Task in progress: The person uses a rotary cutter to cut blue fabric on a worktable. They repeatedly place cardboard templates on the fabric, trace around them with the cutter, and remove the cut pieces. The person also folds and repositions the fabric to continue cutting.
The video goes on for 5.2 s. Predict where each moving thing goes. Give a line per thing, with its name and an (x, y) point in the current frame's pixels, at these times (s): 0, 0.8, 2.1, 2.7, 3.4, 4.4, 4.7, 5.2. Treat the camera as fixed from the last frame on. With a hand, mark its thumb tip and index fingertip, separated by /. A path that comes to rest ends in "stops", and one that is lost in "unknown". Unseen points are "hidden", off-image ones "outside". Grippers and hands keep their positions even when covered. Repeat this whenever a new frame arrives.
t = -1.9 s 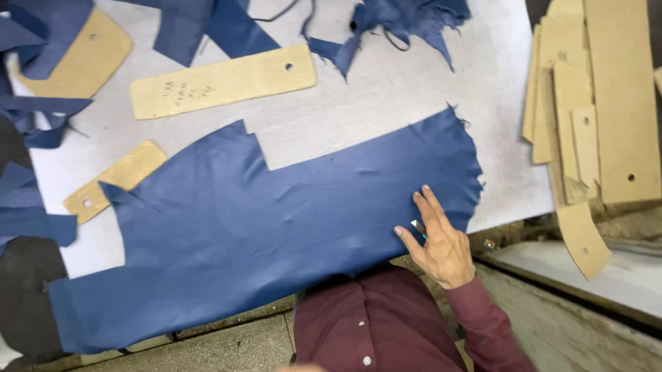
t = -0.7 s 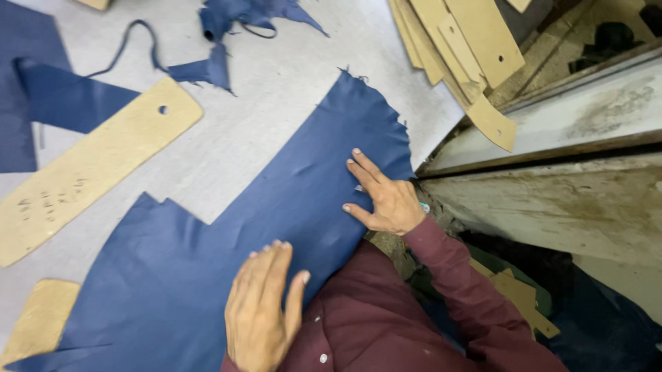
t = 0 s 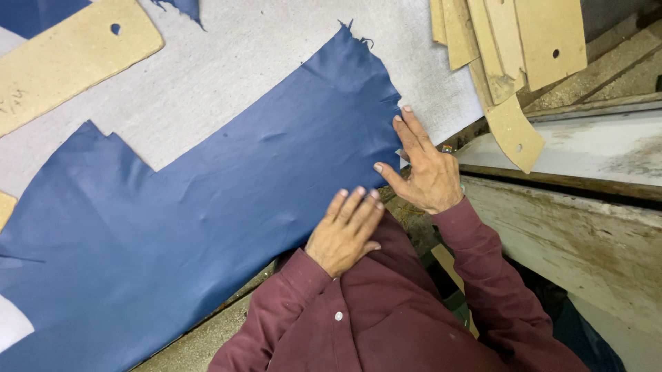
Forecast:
teal utility cutter: (307, 149) (194, 120) (357, 23) (390, 79) (396, 134) (429, 55) outside (411, 4)
wide rounded cardboard template: hidden hidden (248, 12) (309, 105) (315, 108) (317, 100) (318, 105) (315, 107)
left hand: (377, 246)/(373, 200) outside/(73, 356) unknown
right hand: (380, 166)/(399, 120) (173, 131)/(161, 101) (310, 3)/outside (368, 88)/(371, 60) (381, 122)/(378, 97) (419, 65)/(417, 48) (338, 46)/(331, 35) (355, 47)/(336, 41)

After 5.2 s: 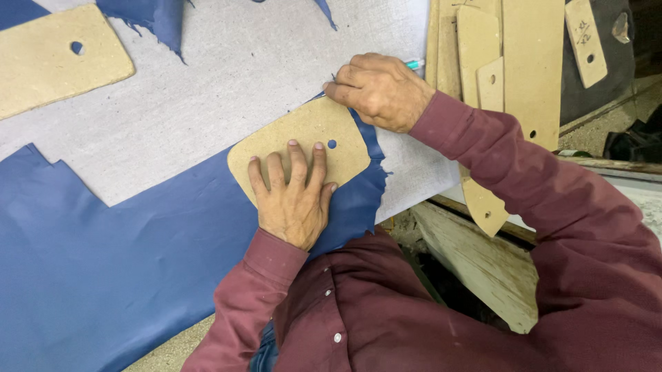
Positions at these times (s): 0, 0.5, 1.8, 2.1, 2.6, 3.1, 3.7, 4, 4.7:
teal utility cutter: (411, 66) hidden (343, 210) hidden hidden hidden (363, 208) (390, 173) (417, 210)
wide rounded cardboard template: (298, 151) (301, 147) (317, 160) (333, 162) (328, 170) (319, 169) (316, 161) (308, 163) (304, 153)
left hand: (334, 184)/(320, 144) (337, 185)/(330, 118) (320, 156)/(347, 122) (332, 135)/(377, 125) (328, 145)/(371, 130) (300, 155)/(355, 134) (300, 160)/(346, 139) (281, 174)/(339, 148) (296, 209)/(292, 120)
right hand: (348, 95)/(329, 87) (363, 103)/(355, 90) (342, 217)/(347, 207) (246, 182)/(247, 174) (251, 214)/(250, 195) (278, 247)/(275, 222) (309, 245)/(302, 225) (344, 217)/(342, 202) (401, 203)/(412, 188)

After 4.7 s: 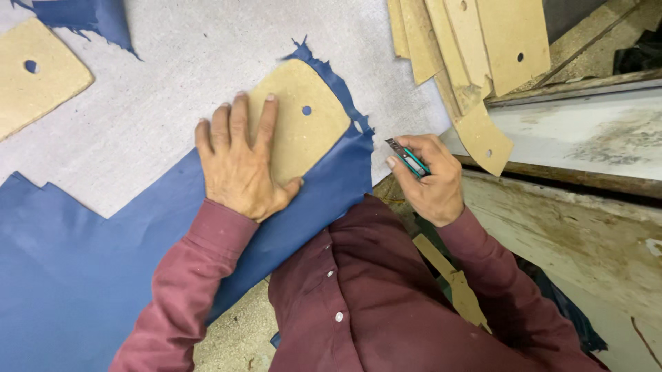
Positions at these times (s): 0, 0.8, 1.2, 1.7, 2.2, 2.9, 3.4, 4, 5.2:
large blue leather sheet: (114, 263) (178, 249) (185, 257) (154, 275) (128, 267) (110, 280) stops
teal utility cutter: (411, 160) (351, 123) (302, 170) (293, 210) (314, 158) outside outside outside (39, 281)
wide rounded cardboard template: (284, 126) outside stops
rounded blue leather piece, glossy: hidden (175, 146) (198, 130) (134, 87) outside outside (4, 280) outside hidden
left hand: (291, 186)/(264, 94) (160, 116)/(146, 124) (159, 121)/(153, 106) (64, 68)/(63, 40) outside outside outside outside outside
right hand: (393, 157)/(401, 139) (353, 118)/(343, 83) (283, 168)/(285, 135) (278, 214)/(285, 206) (291, 169)/(301, 147) outside outside outside (20, 262)/outside

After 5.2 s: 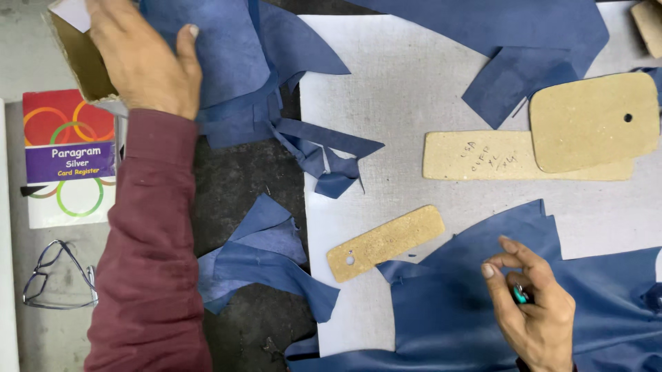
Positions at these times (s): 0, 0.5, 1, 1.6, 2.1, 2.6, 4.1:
teal utility cutter: (519, 293) outside outside outside outside outside (630, 280)
wide rounded cardboard template: (594, 122) (594, 122) (564, 110) outside outside hidden hidden
rounded blue leather piece, suede side up: (212, 50) (260, 81) hidden hidden hidden hidden hidden
left hand: (203, 38)/outside (387, 124)/(373, 73) (522, 140)/(530, 99) (509, 351)/(534, 342) unknown
right hand: (487, 265)/(506, 238) (528, 361)/(547, 342) outside outside outside outside (606, 269)/(597, 266)

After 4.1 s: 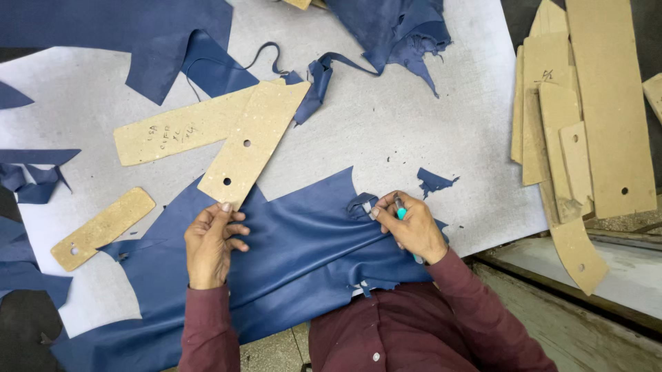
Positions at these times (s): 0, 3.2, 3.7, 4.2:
large blue leather sheet: (274, 258) (274, 258) (274, 258) (259, 251)
teal utility cutter: (402, 215) (342, 104) (312, 94) (315, 127)
two-hole notched cardboard template: (251, 143) (266, 119) (249, 134) (203, 153)
left hand: (228, 205)/(234, 207) (274, 199)/(230, 167) (269, 260)/(223, 218) (250, 293)/(214, 251)
right hand: (375, 210)/(379, 210) (312, 124)/(307, 98) (278, 126)/(284, 61) (305, 150)/(314, 121)

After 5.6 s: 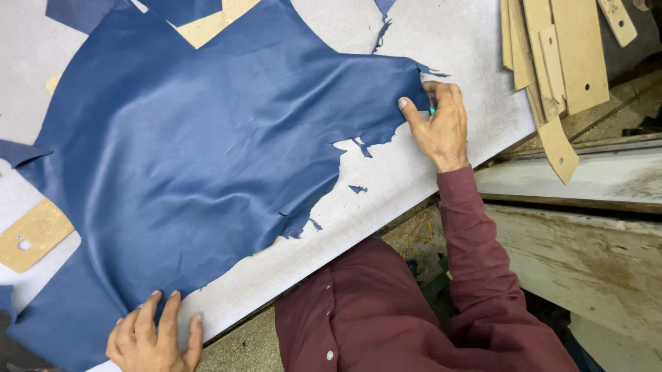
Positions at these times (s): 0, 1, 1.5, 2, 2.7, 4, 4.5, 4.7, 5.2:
large blue leather sheet: (197, 155) (305, 126) (321, 143) (321, 139) (328, 142) (326, 196) (327, 186) stops
teal utility cutter: (431, 109) hidden hidden (535, 114) (530, 125) (539, 199) (476, 172) (434, 173) (408, 179)
two-hole notched cardboard template: (222, 16) (222, 16) (222, 16) (222, 16) (222, 16) (222, 16) (222, 16) (222, 16) (284, 31)
left hand: (195, 313)/(173, 294) (259, 265)/(247, 256) (254, 251)/(188, 222) (363, 226)/(330, 164) (252, 292)/(196, 270) (249, 368)/(242, 347) (285, 208)/(238, 169) (246, 152)/(205, 134) (246, 94)/(212, 88)

